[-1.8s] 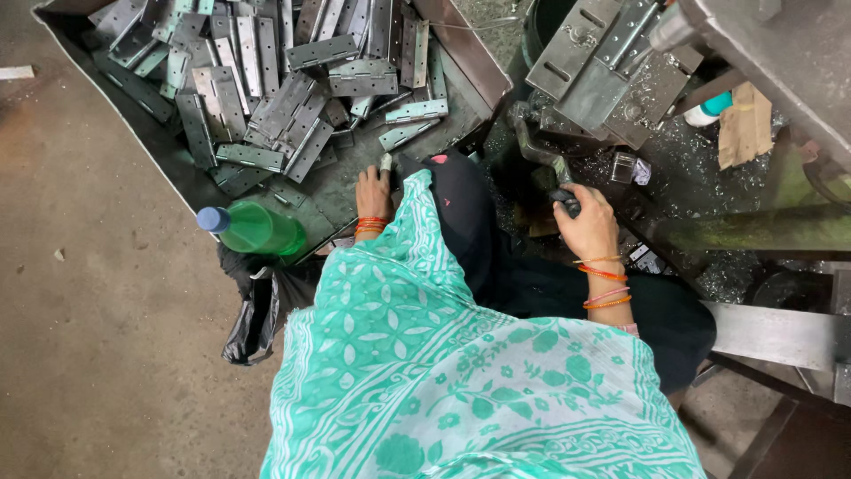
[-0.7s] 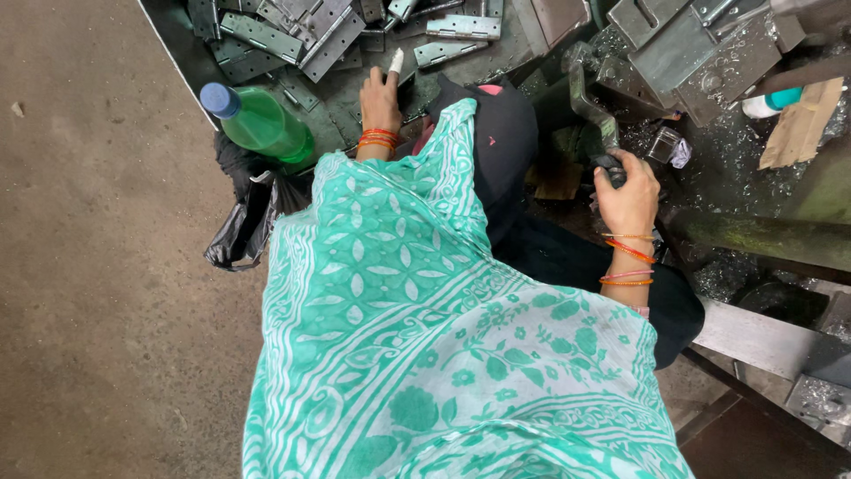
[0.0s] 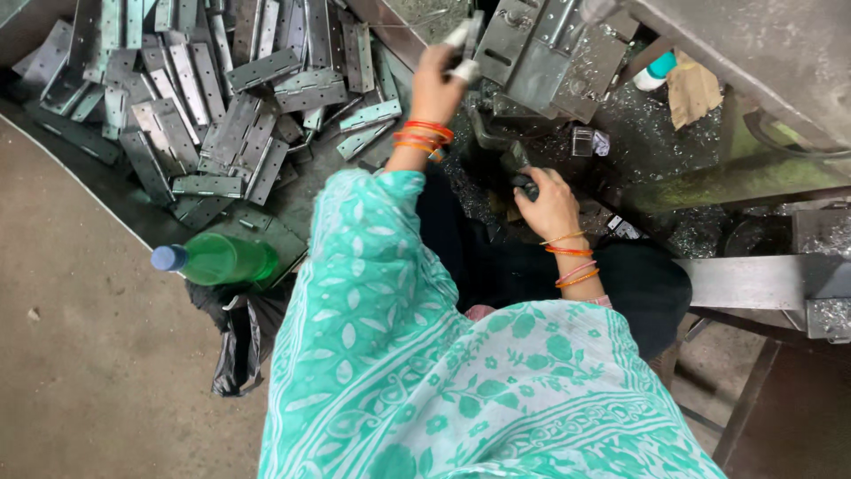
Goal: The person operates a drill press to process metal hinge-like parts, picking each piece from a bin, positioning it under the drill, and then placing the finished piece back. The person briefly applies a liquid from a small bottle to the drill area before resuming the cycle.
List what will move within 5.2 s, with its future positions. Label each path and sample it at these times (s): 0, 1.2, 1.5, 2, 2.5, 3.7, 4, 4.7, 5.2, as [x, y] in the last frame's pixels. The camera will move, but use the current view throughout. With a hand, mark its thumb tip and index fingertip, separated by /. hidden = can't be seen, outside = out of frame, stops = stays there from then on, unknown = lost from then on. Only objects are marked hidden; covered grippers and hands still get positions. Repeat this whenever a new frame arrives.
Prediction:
bent metal lever with black knob: [519, 162] [505, 179] [519, 171] [519, 178] [513, 193] [522, 178] [519, 184] [516, 196] [512, 170]
steel hinge: [471, 37] [542, 75] [551, 59] [552, 59] [559, 46] [576, 22] [567, 41] [576, 28] [557, 38]
left hand: [474, 70]/[460, 44] [513, 135]/[545, 118] [512, 115]/[541, 102] [535, 107]/[528, 79] [539, 85]/[538, 58] [556, 71]/[554, 51] [552, 71]/[551, 57] [559, 64]/[553, 44] [543, 90]/[537, 71]
right hand: [517, 191]/[524, 172] [509, 207]/[519, 183] [511, 213]/[523, 188] [513, 225]/[523, 196] [497, 234]/[502, 210] [519, 216]/[532, 189] [514, 230]/[524, 202] [504, 235]/[512, 212] [515, 202]/[527, 179]

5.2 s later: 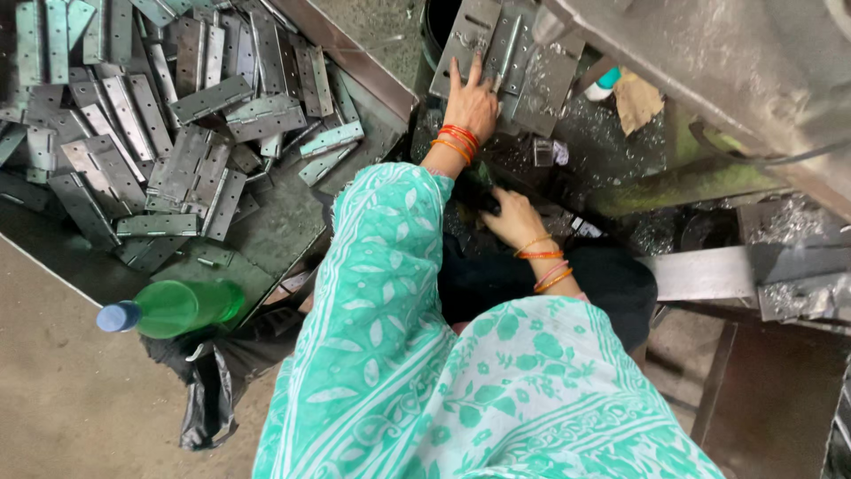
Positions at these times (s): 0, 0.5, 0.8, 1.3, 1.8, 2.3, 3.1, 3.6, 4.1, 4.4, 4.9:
bent metal lever with black knob: [479, 184] [479, 188] [491, 188] [493, 192] [493, 192] [486, 202] [491, 186] [486, 207] [492, 199] [488, 200] [488, 207]
steel hinge: [509, 53] [498, 87] [502, 104] [523, 103] [503, 84] [504, 76] [510, 63] [511, 66] [522, 49] [516, 58] [522, 49]
left hand: [501, 104]/[493, 86] [486, 124]/[478, 113] [491, 115]/[489, 99] [470, 101]/[472, 70] [491, 137]/[488, 106] [492, 118]/[485, 104] [501, 100]/[492, 96] [498, 105]/[496, 99] [510, 89]/[508, 88] [510, 101]/[508, 81] [517, 87]/[509, 70]
right hand: [484, 214]/[494, 190] [481, 210]/[491, 191] [500, 181]/[513, 156] [545, 137]/[556, 122] [505, 183]/[512, 155] [478, 241]/[482, 217] [493, 223]/[499, 195] [477, 247]/[483, 221] [485, 246]/[490, 215] [484, 243]/[487, 216] [478, 247]/[487, 221]

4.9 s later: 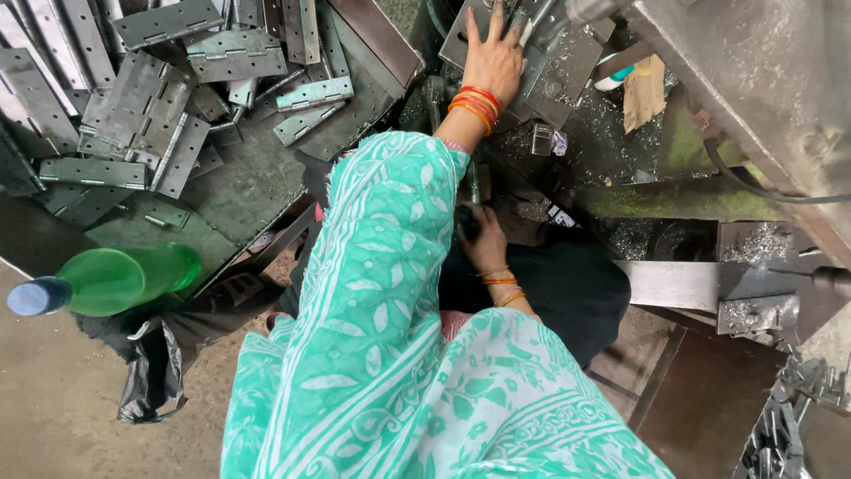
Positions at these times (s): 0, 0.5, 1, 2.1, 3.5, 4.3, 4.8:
bent metal lever with black knob: [473, 189] [498, 159] [492, 155] [461, 138] [468, 157] [467, 178] [476, 165]
steel hinge: [537, 21] [545, 4] stops
steel hinge: [314, 93] [314, 93] [314, 93] [321, 104] [514, 73] [515, 45] [518, 33]
left hand: [520, 61]/[515, 41] [471, 45]/[460, 34] [318, 115]/[316, 94] [290, 111]/[308, 77] [468, 118]/[478, 82] [484, 93]/[485, 75] [491, 88]/[488, 61]
right hand: [457, 228]/[470, 202] [504, 189]/[509, 166] [500, 185]/[506, 165] [447, 176]/[453, 156] [449, 189]/[460, 169] [447, 226]/[456, 196] [467, 202]/[477, 178]

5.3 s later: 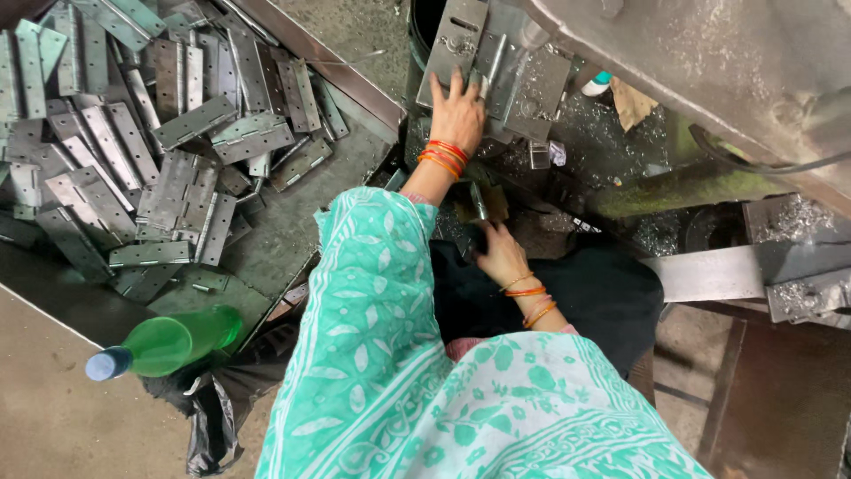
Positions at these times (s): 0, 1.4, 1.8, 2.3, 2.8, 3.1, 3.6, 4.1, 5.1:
bent metal lever with black knob: [479, 204] [477, 207] [482, 185] [479, 205] [472, 190] [478, 187] [475, 177] [483, 190] [483, 190]
steel hinge: [493, 67] [505, 50] [510, 37] [512, 34] [488, 80] [486, 85] [489, 109] [531, 118] [493, 88]
left hand: [481, 106]/[478, 90] [492, 106]/[488, 88] [497, 89]/[491, 65] [500, 84]/[497, 53] [481, 100]/[462, 76] [477, 126]/[472, 100] [474, 120]/[478, 99] [499, 99]/[503, 87] [479, 127]/[476, 113]
right hand: [474, 247]/[480, 217] [471, 255]/[474, 225] [484, 226]/[492, 198] [476, 252]/[481, 222] [478, 221]/[484, 201] [478, 219]/[487, 194] [474, 205]/[487, 180] [548, 137]/[560, 131] [485, 228]/[489, 191]

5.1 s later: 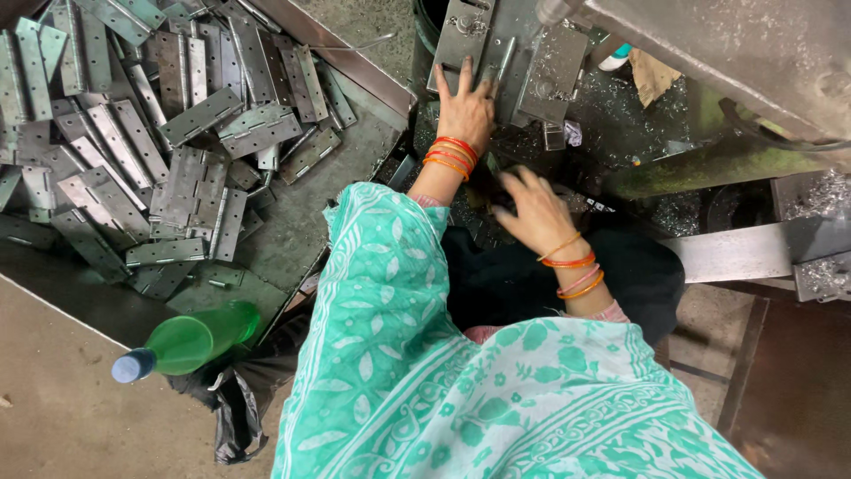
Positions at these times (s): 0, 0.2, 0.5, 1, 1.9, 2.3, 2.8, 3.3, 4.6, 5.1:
bent metal lever with black knob: [492, 173] [495, 177] [495, 186] [492, 191] [492, 193] [498, 175] [497, 183] [498, 195] [501, 158] [492, 158]
steel hinge: [504, 67] [508, 59] [505, 59] [509, 60] [511, 44] [521, 24] [520, 32] [527, 12] [517, 11] [517, 11]
steel hinge: [308, 154] [308, 154] [308, 154] [308, 154] [308, 154] [308, 154] [308, 154] [308, 154] [353, 173] [325, 163]
left hand: [489, 109]/[486, 94] [491, 107]/[496, 81] [503, 115]/[490, 83] [499, 111]/[497, 76] [494, 91]/[491, 76] [510, 70]/[506, 62] [512, 87]/[503, 65] [518, 64]/[508, 41] [344, 184]/[343, 163] [326, 170]/[295, 146]
right hand: [499, 214]/[502, 175] [491, 233]/[493, 198] [488, 236]/[495, 205] [487, 234]/[489, 206] [482, 236]/[485, 212] [501, 217]/[507, 193] [495, 228]/[499, 200] [490, 235]/[492, 212] [514, 188]/[517, 169] [496, 192]/[500, 170]

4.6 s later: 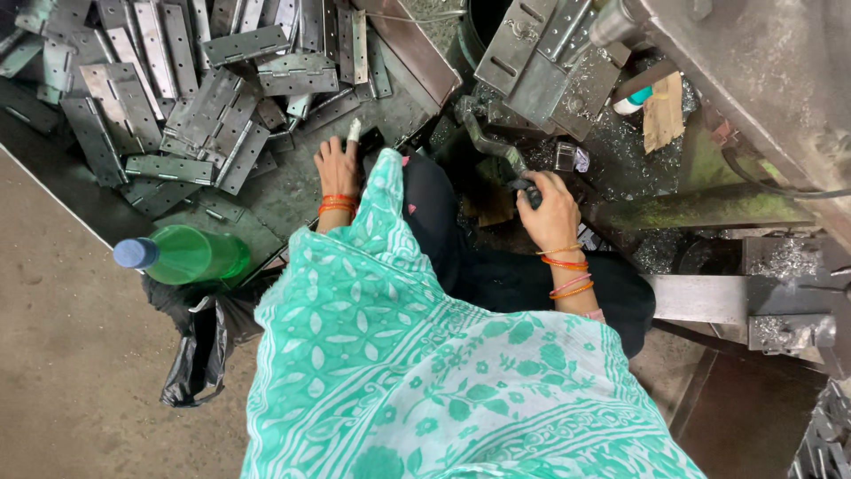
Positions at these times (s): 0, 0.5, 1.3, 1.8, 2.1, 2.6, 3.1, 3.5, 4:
bent metal lever with black knob: [513, 162] [505, 160] [497, 163] [498, 176] [497, 190] [498, 192] [502, 186] [495, 198] [506, 184]
steel hinge: [368, 144] [343, 127] [521, 94] [533, 76] [539, 72] [540, 72] [546, 65] [549, 58] [562, 43]
left hand: [353, 154]/[358, 134] [340, 136]/[315, 104] [489, 130]/[491, 106] [496, 114]/[500, 102] [521, 123]/[517, 98] [518, 118]/[516, 101] [517, 107]/[517, 94] [524, 95]/[520, 88] [542, 83]/[539, 75]
right hand: [519, 193]/[526, 175] [502, 193]/[510, 173] [487, 202]/[501, 174] [487, 223]/[499, 191] [484, 233]/[493, 211] [482, 231]/[491, 206] [496, 219]/[509, 195] [476, 237]/[483, 216] [501, 216]/[514, 191]

